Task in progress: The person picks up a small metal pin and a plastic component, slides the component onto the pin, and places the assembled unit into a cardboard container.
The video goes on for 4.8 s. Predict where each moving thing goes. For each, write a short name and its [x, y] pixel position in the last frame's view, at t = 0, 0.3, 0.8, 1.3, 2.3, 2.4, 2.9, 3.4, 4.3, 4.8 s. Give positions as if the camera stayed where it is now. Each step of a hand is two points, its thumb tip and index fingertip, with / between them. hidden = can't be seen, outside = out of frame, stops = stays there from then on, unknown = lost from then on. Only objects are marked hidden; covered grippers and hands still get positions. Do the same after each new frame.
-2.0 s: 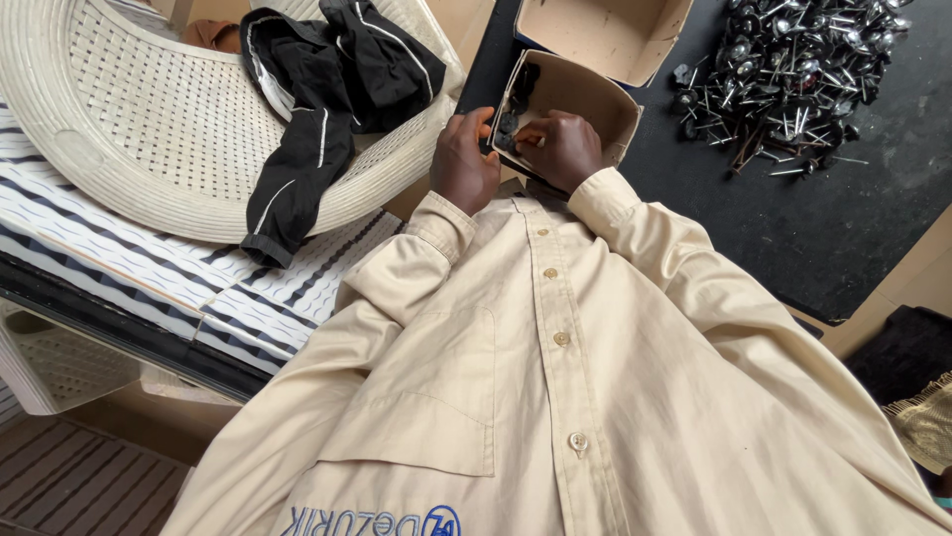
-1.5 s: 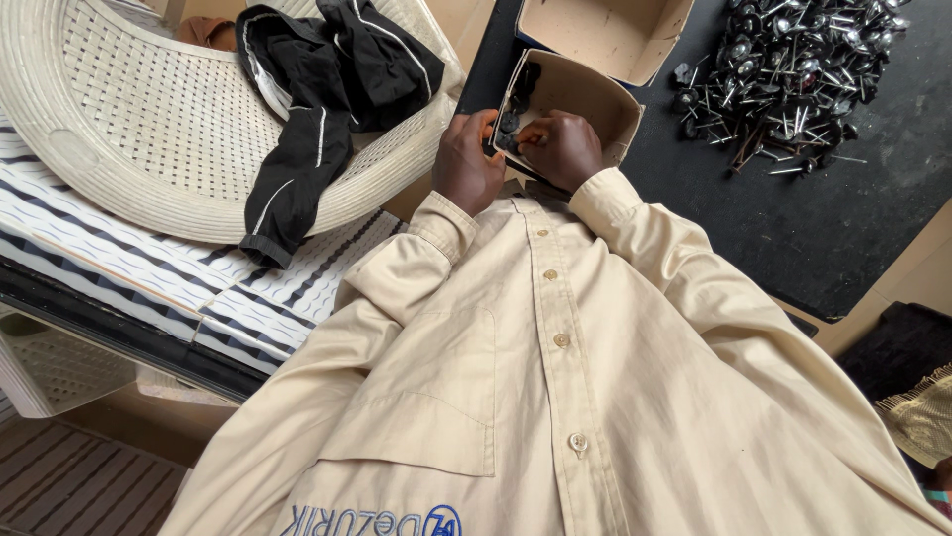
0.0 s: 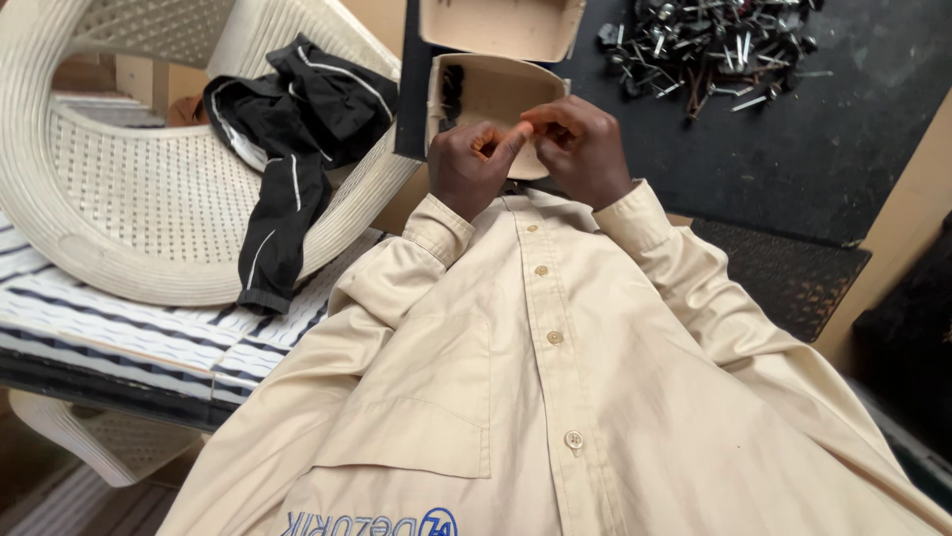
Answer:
small dark nail: hidden hidden [727, 113] [732, 108] [677, 132] [680, 134] [670, 145] [669, 144] [608, 16] outside
left hand: [525, 132]/[504, 149] [585, 132]/[593, 91] [664, 141]/[681, 121] [682, 142]/[698, 122] [682, 150]/[680, 134] [680, 148]/[679, 133] [662, 151]/[663, 144] [656, 143]/[658, 137] [607, 22]/outside outside
right hand: [537, 135]/[529, 117] [633, 151]/[621, 135] [719, 133]/[743, 112] [728, 119]/[740, 106] [681, 149]/[680, 140] [685, 148]/[683, 139] [672, 156]/[678, 138] [671, 153]/[677, 143] [615, 26]/[614, 22] outside

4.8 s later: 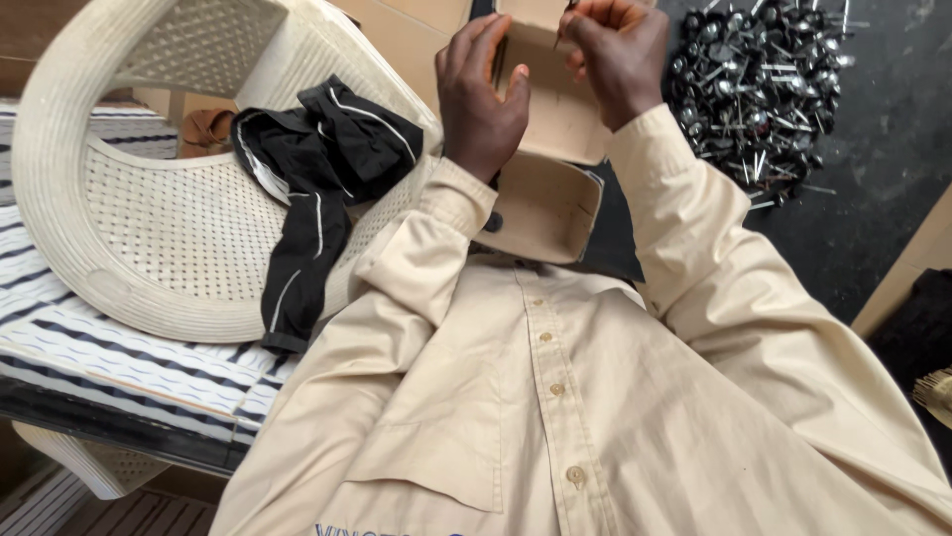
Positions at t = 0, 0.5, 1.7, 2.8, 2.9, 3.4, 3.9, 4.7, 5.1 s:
small dark nail: [564, 25] outside hidden hidden hidden hidden hidden hidden hidden
silver pin with black washer: [752, 220] [752, 220] [752, 220] [752, 220] [752, 220] [752, 220] [727, 284] [652, 340] [647, 341]
left hand: [519, 72]/[503, 16] [512, 12]/outside [560, 62]/[563, 4] [658, 352]/[662, 326] [659, 362]/[666, 337] [678, 375]/[686, 355] [683, 371]/[693, 350] [652, 357]/[654, 343] [649, 359]/[646, 354]
right hand: [570, 19]/[568, 21] outside outside/[579, 6] [647, 309]/[653, 319] [656, 311]/[655, 324] [751, 294]/[769, 289] [742, 288]/[747, 288] [666, 359]/[664, 339] [659, 357]/[658, 344]

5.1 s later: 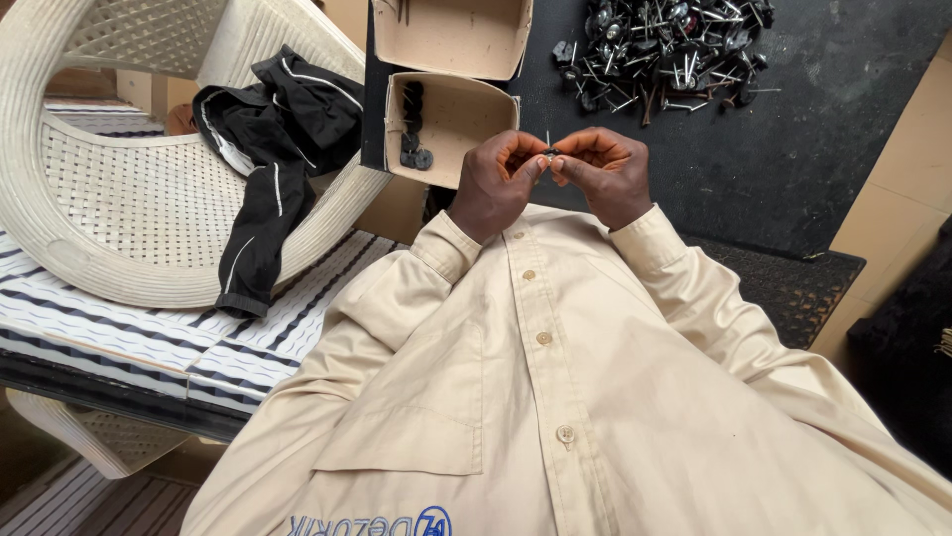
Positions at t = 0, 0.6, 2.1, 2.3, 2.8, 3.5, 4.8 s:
silver pin with black washer: [549, 150] [550, 156] [536, 161] [523, 170] [457, 154] [406, 141] [399, 139]
left hand: [543, 158]/[542, 156] [540, 168]/[545, 155] [530, 177]/[531, 163] [520, 182]/[518, 165] [459, 168]/[455, 150] [418, 180]/[383, 120] [422, 182]/[387, 120]
right hand: [557, 160]/[558, 149] [557, 164]/[556, 152] [560, 155]/[552, 159] [541, 158]/[536, 158] [487, 147]/[490, 141] [442, 137]/[435, 127] [440, 144]/[428, 123]

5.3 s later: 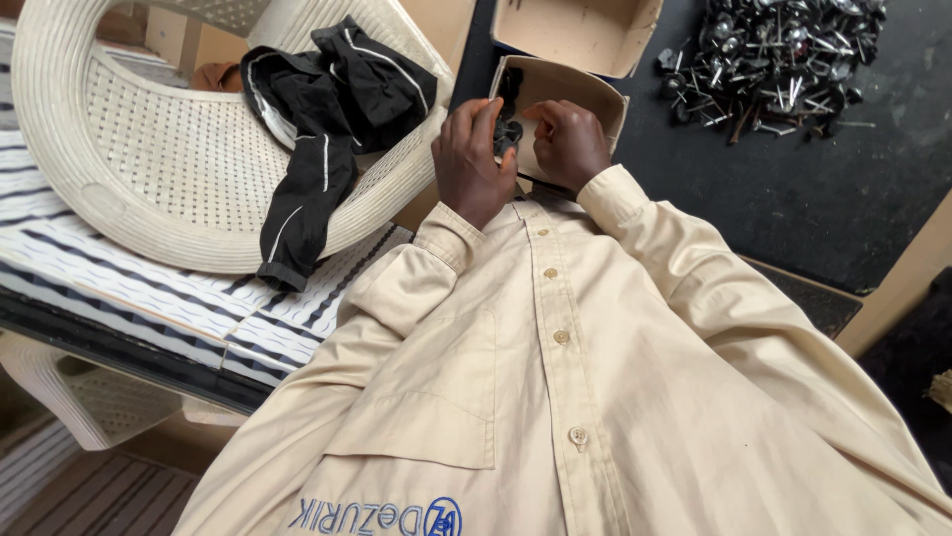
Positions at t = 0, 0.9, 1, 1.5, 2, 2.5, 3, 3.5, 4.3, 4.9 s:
silver pin with round head: hidden hidden hidden [784, 126] [762, 144] [770, 157] [756, 149] [730, 102] outside hidden
left hand: [511, 155]/[497, 101] [711, 143]/[742, 103] [728, 150]/[756, 116] [748, 159]/[768, 133] [764, 155]/[782, 119] [777, 163]/[784, 144] [767, 140]/[768, 125] [735, 117]/[740, 69] outside outside
right hand: [545, 138]/[529, 115] [756, 140]/[762, 130] [786, 135]/[799, 124] [782, 131]/[789, 121] [765, 151]/[761, 146] [763, 162]/[749, 158] [753, 168]/[741, 156] [735, 126]/[726, 120] outside outside

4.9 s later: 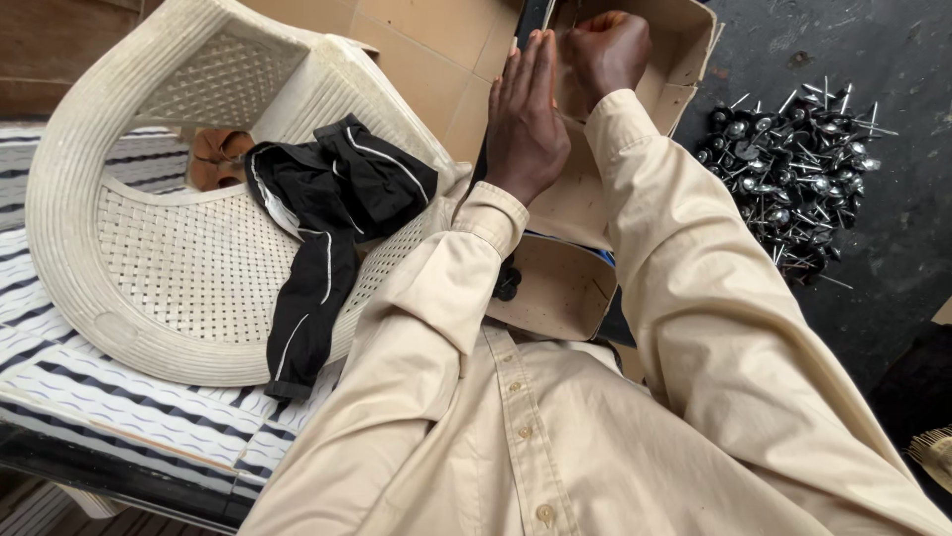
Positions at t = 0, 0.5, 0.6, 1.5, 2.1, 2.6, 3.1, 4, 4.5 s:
long rusty nail: hidden hidden hidden hidden hidden [787, 352] [776, 361] [787, 403] [735, 466]
left hand: [546, 105]/[543, 34] [544, 108]/[539, 38] [546, 109]/[539, 39] [606, 159]/[610, 125] [716, 397]/[708, 390] [769, 444]/[776, 418] [756, 464]/[758, 444] [740, 469]/[743, 449] [730, 462]/[723, 441]
right hand: [579, 32]/[584, 35] [570, 33]/[578, 32] [570, 29]/[577, 31] [630, 110]/[619, 126] [719, 373]/[700, 366] [749, 374]/[756, 365] [760, 365]/[765, 365] [768, 403]/[760, 405] [714, 452]/[705, 449]

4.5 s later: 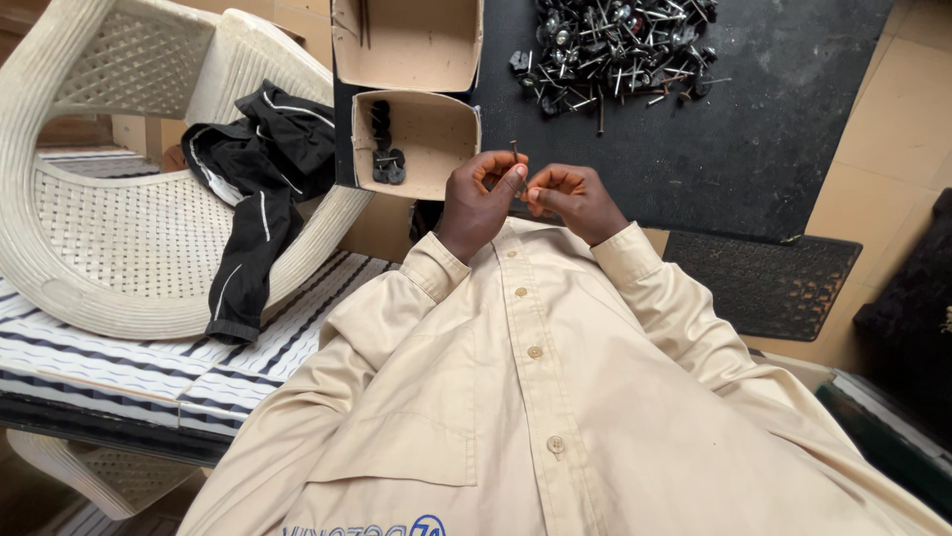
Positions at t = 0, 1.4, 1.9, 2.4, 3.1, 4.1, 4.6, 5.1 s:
long rusty nail: [518, 164] [400, 10] outside [409, 5] [375, 40] stops
silver pin with cap and black washer: hidden hidden hidden hidden hidden [573, 139] [559, 170] [541, 196]
left hand: [523, 170]/[523, 161] [345, 52]/[320, 3] [344, 47]/outside [350, 48]/outside [398, 68]/[396, 50] [550, 210]/[555, 182] [536, 209]/[539, 173] [530, 199]/[539, 189]
right hand: [534, 191]/[530, 195] [377, 6]/[378, 11] [384, 1]/[388, 7] [388, 1]/[389, 5] [427, 72]/[448, 76] [563, 150]/[574, 133] [584, 158]/[579, 161] [559, 182]/[551, 185]

